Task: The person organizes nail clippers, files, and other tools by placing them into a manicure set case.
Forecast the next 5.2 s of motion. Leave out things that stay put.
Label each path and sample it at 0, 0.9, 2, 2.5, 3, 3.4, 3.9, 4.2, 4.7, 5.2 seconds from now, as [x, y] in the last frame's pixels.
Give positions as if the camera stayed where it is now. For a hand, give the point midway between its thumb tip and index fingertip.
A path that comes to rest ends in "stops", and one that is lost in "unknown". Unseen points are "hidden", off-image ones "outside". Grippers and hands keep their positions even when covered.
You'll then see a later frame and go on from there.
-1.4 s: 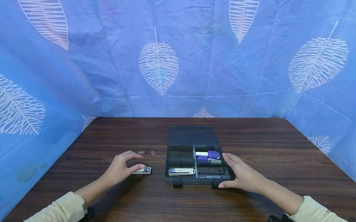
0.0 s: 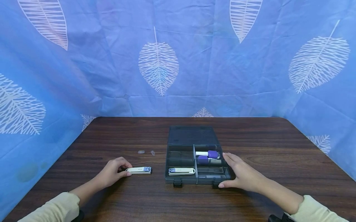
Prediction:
cream and silver nail clipper: [139, 170] [140, 169] [149, 164] [159, 165] [171, 168] [179, 173] [180, 174] stops
left hand: [136, 172] [137, 170] [145, 165] [155, 166] [167, 169] [177, 172] [177, 174] [176, 175] [175, 175] [177, 160]

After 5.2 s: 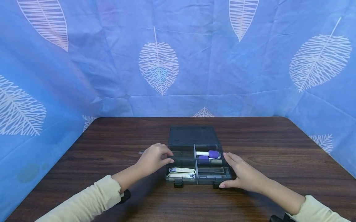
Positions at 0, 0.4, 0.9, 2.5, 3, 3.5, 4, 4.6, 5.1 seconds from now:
small clear artificial nail tip: [153, 152] [153, 152] hidden [157, 152] [166, 149] [176, 149] [185, 152] [189, 156] [188, 158]
left hand: [177, 160] [165, 148] [158, 150] [160, 152] [168, 150] [179, 150] [188, 153] [192, 156] [191, 157]

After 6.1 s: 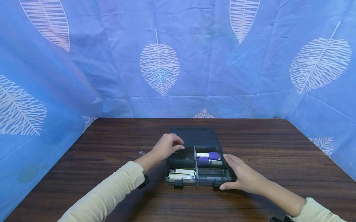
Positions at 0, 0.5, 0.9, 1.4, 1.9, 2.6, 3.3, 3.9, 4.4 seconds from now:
small clear artificial nail tip: [142, 153] hidden hidden hidden [141, 153] [143, 153] [155, 151] [169, 149] hidden
left hand: [188, 147] [174, 144] [161, 145] [148, 150] [144, 153] [145, 153] [158, 152] [172, 151] unknown

